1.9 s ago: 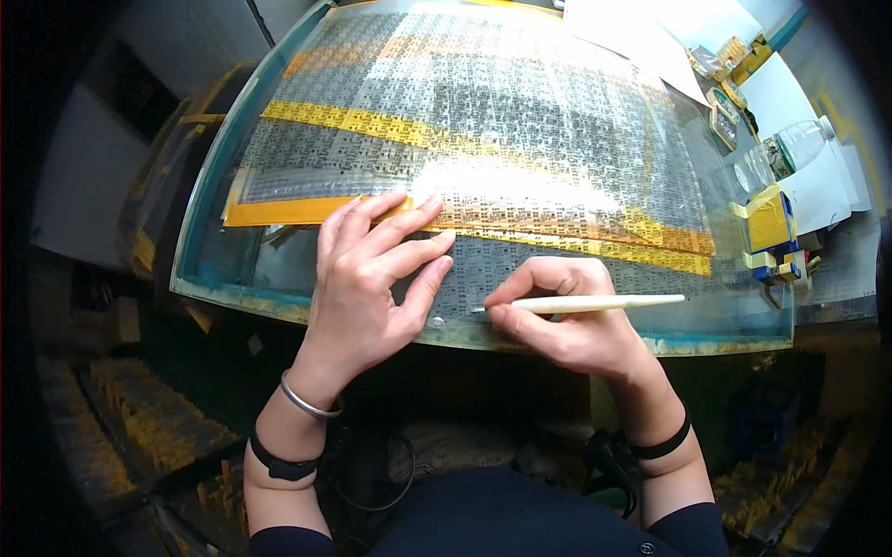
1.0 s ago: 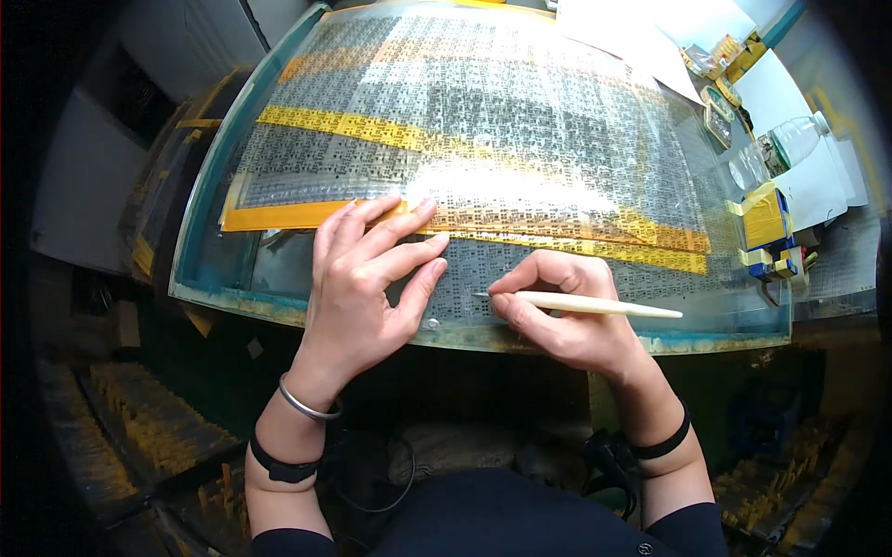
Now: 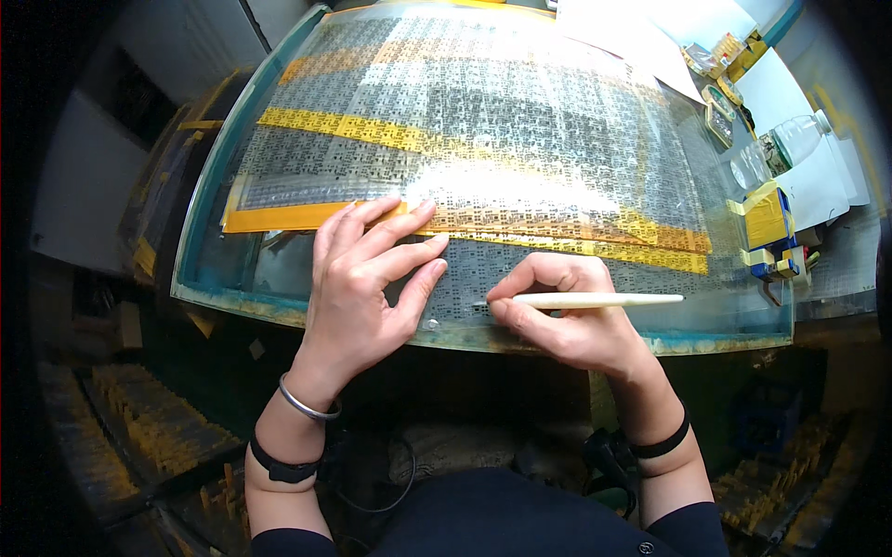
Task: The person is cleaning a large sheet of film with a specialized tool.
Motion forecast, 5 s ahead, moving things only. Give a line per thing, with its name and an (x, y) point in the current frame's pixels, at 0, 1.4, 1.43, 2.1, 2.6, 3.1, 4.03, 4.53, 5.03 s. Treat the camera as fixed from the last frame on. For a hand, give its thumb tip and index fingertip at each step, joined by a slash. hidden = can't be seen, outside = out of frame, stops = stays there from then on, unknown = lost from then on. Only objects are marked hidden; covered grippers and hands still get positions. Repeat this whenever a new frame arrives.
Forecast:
white-handled craft knife: (580, 299) (583, 303) (584, 302) (580, 303) (577, 310) (571, 302) (616, 294) stops
right hand: (502, 306)/(497, 301) (506, 303)/(501, 298) (507, 301)/(502, 298) (503, 296)/(502, 290) (501, 308)/(497, 301) (493, 300)/(491, 293) (542, 278)/(537, 266) (543, 278)/(537, 264) unknown

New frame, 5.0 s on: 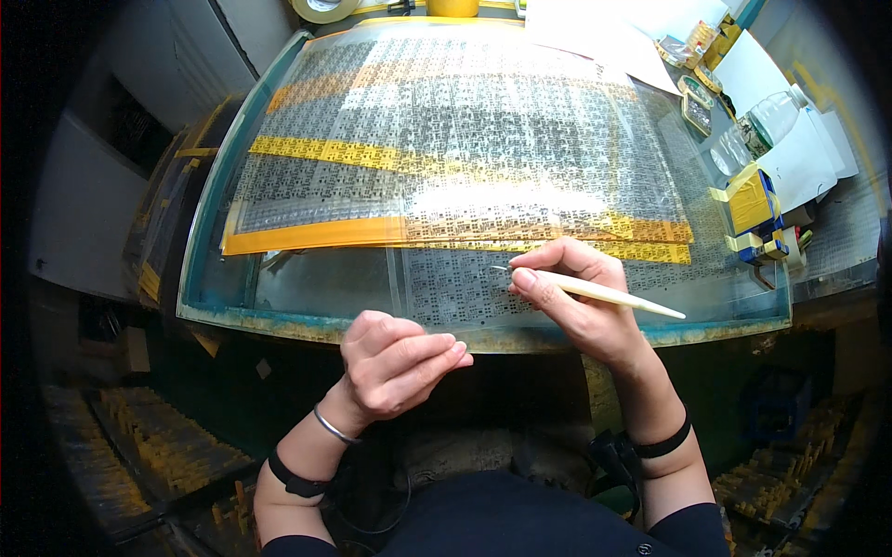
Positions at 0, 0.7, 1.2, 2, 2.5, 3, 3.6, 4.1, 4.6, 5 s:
white-handled craft knife: (591, 289) (591, 289) (590, 293) (587, 297) (599, 309) (588, 326) (610, 287) (602, 295) (613, 312) (546, 423)
left hand: (459, 358)/(460, 348) (325, 404)/(324, 399) (301, 409)/(300, 398) (310, 407)/(305, 393) (456, 362)/(451, 331) (476, 354)/(478, 345) (281, 416)/(284, 411) (324, 412)/(327, 383) (363, 277)/(385, 248) (387, 268)/(409, 237)

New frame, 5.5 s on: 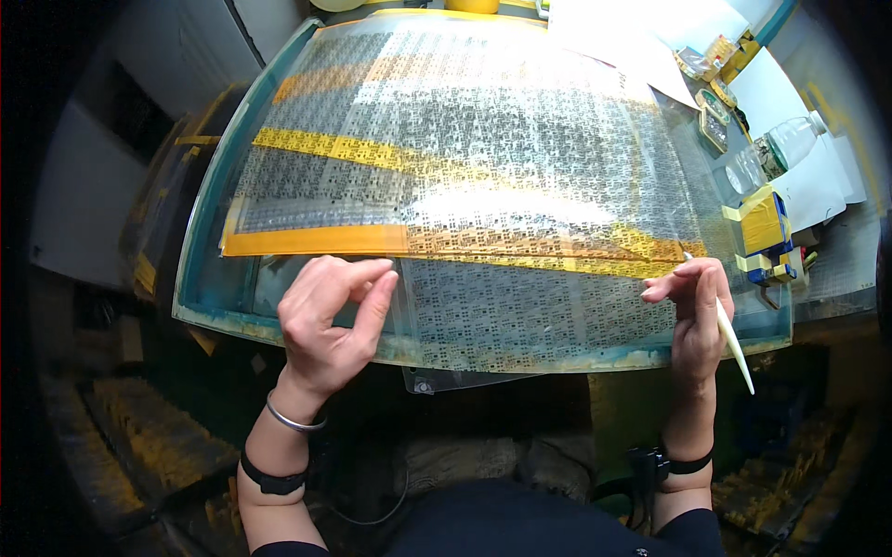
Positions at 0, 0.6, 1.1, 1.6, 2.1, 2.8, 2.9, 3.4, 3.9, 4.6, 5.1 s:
white-handled craft knife: (722, 320) (716, 318) (708, 321) (709, 320) (717, 331) (745, 285) (746, 283) (748, 289) (738, 292) stops
large clear film sheet with black printed pattern: (544, 192) (536, 197) (536, 197) (537, 182) (540, 177) (518, 171) (516, 169) (532, 166) (545, 170) (557, 178) (541, 171)
left hand: (385, 280)/(381, 271) (341, 253)/(345, 219) (320, 396)/(298, 402) (377, 395)/(411, 392) (412, 328)/(422, 292) (287, 251)/(307, 228) (285, 251)/(306, 225) (273, 247)/(291, 219) (265, 238)/(276, 211) (256, 232)/(267, 204) (267, 237)/(273, 208)
right hand: (715, 268)/(677, 270) (699, 265)/(668, 272) (687, 267)/(658, 275) (682, 262)/(651, 268) (704, 274)/(677, 277) (735, 240)/(728, 234) (734, 241)/(730, 233) (739, 243)/(734, 234) (727, 244)/(728, 237) stops

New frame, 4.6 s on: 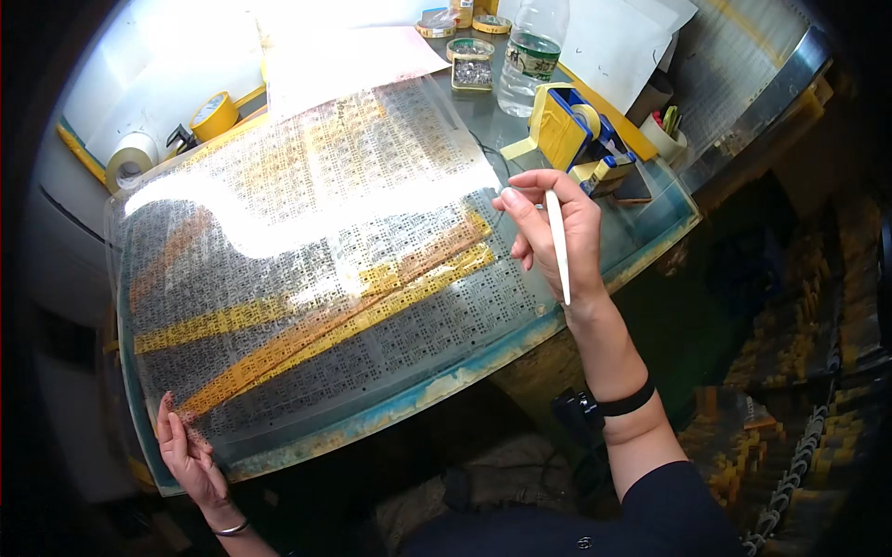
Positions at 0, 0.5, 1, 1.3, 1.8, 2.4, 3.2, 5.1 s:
white-handled craft knife: (557, 240) (563, 235) (581, 219) (586, 214) (457, 362) (400, 360) (400, 383) (394, 380)
large clear film sheet with black printed pattern: (315, 253) (287, 263) (271, 268) (284, 276) (255, 311) (263, 313) stops
left hand: (167, 416)/(164, 392) (171, 419)/(166, 395) (181, 420)/(182, 395) (195, 414)/(192, 401) (222, 415)/(225, 441) (234, 432)/(219, 409) (252, 414)/(242, 386) unknown
right hand: (509, 192)/(509, 183) (505, 191)/(508, 181) (526, 184)/(529, 176) (533, 183)/(533, 174) (390, 304)/(351, 288) (339, 390)/(339, 381) (346, 404)/(346, 396) (344, 410)/(343, 402)

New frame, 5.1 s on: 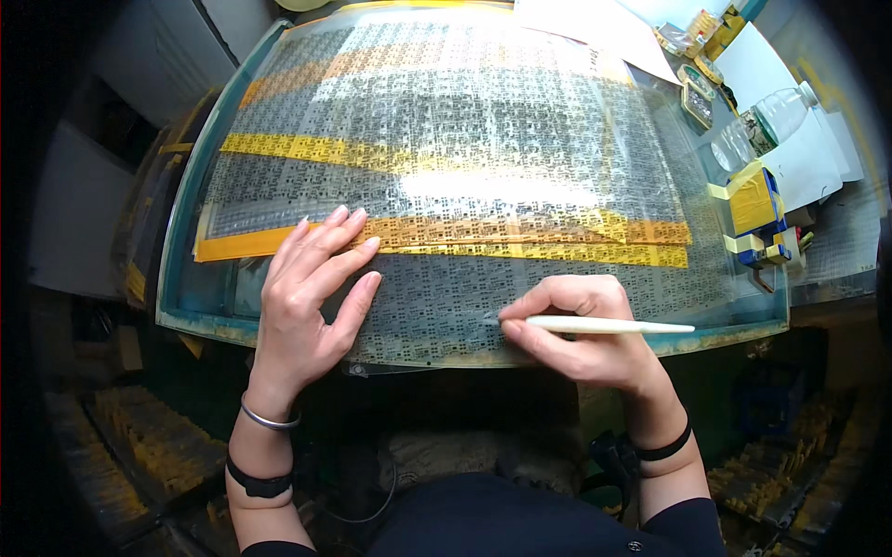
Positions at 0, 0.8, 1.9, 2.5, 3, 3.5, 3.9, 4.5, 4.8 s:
white-handled craft knife: (591, 324) (504, 494) (649, 334) (706, 329) (728, 336) stops
large clear film sheet with black printed pattern: (498, 184) (498, 184) (508, 192) (477, 158) (454, 163) (475, 182) (482, 193) (501, 203) (503, 204)
right hand: (512, 330)/(509, 321) (458, 504)/(429, 472) (602, 312)/(610, 300) (697, 267)/(702, 261) (727, 285)/(742, 274) (728, 273)/(723, 257) (727, 272)/(717, 258) (718, 276)/(712, 262) (718, 278)/(710, 266)

